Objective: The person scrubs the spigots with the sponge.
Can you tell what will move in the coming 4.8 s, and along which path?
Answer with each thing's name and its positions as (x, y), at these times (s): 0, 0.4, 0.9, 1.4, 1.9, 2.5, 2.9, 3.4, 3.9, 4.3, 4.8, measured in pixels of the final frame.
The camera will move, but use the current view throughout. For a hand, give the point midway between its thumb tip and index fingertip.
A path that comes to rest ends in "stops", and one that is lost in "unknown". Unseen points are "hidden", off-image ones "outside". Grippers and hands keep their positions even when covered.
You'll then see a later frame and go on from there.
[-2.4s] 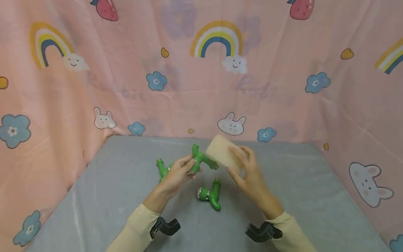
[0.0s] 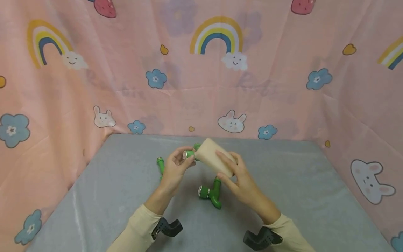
beige sponge: (213, 156) (221, 151) (231, 146) (234, 146) (238, 146) (236, 146) (236, 149) (230, 155) (229, 148) (227, 147) (226, 147)
green spigot: (193, 153) (198, 154) (201, 158) (205, 161) (208, 164) (210, 165) (211, 167) (210, 171) (204, 159) (200, 155) (197, 155)
left hand: (200, 152) (198, 149) (203, 152) (208, 158) (212, 163) (211, 162) (212, 162) (212, 162) (202, 153) (199, 151) (201, 156)
right hand: (223, 162) (230, 157) (237, 153) (241, 152) (245, 150) (246, 147) (247, 149) (241, 154) (240, 152) (239, 152) (236, 153)

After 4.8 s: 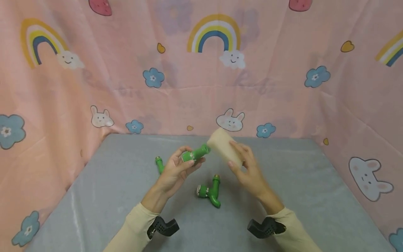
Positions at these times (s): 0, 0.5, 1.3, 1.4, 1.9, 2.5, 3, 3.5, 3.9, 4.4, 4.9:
beige sponge: (224, 146) (233, 143) (219, 150) (223, 148) (219, 151) (219, 152) (215, 153) (218, 151) (229, 149) (223, 151) (222, 153)
green spigot: (195, 154) (198, 150) (194, 151) (194, 150) (192, 148) (199, 158) (194, 160) (198, 153) (202, 156) (203, 162) (202, 163)
left hand: (200, 156) (198, 152) (200, 152) (198, 151) (195, 149) (202, 153) (204, 156) (200, 153) (203, 156) (206, 158) (208, 162)
right hand: (234, 152) (241, 148) (231, 155) (233, 153) (231, 158) (230, 157) (227, 158) (230, 156) (236, 153) (232, 156) (231, 157)

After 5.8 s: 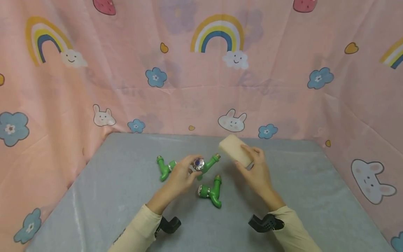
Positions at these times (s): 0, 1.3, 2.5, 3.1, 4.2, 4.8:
beige sponge: (235, 150) (233, 151) (233, 151) (232, 152) (210, 166) (218, 157)
green spigot: (206, 165) (193, 177) (193, 182) stops
green spigot: (165, 169) (165, 169) (165, 169) (165, 168) (195, 153) (200, 168)
left hand: (208, 165) (193, 169) (173, 160) (169, 172) (198, 155) (205, 163)
right hand: (243, 153) (241, 154) (241, 154) (241, 155) (220, 168) (227, 161)

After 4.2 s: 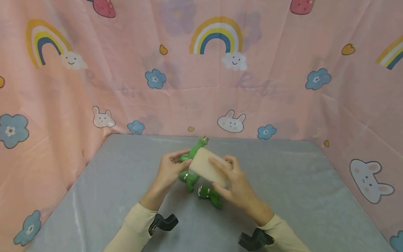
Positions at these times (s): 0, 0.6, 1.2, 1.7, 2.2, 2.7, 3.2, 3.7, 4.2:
beige sponge: (209, 167) (218, 157) (221, 156) (218, 159) (224, 153) (231, 149) (236, 145) (232, 149) (223, 155)
green spigot: (194, 152) (199, 166) (200, 165) (199, 166) (202, 165) (199, 162) (196, 160) (194, 161) (202, 163)
left hand: (197, 155) (204, 163) (206, 164) (208, 165) (207, 163) (201, 157) (196, 153) (195, 153) (204, 157)
right hand: (219, 168) (227, 161) (229, 160) (227, 161) (233, 156) (237, 154) (243, 150) (237, 153) (230, 158)

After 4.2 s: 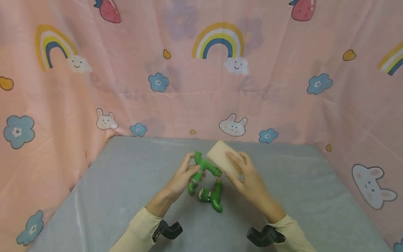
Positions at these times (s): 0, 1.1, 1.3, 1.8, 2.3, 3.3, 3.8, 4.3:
green spigot: (203, 165) (198, 163) (192, 160) (194, 159) (195, 155) (199, 159) (199, 166) (199, 165)
left hand: (206, 160) (205, 160) (202, 158) (200, 157) (199, 155) (197, 152) (204, 159) (207, 160)

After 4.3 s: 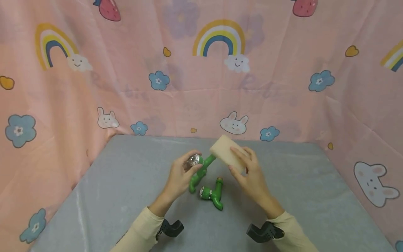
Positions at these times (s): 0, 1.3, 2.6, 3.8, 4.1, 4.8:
beige sponge: (229, 153) (237, 150) (229, 151) (216, 160) (226, 151) (230, 151)
right hand: (237, 156) (244, 151) (237, 156) (226, 163) (236, 156) (235, 157)

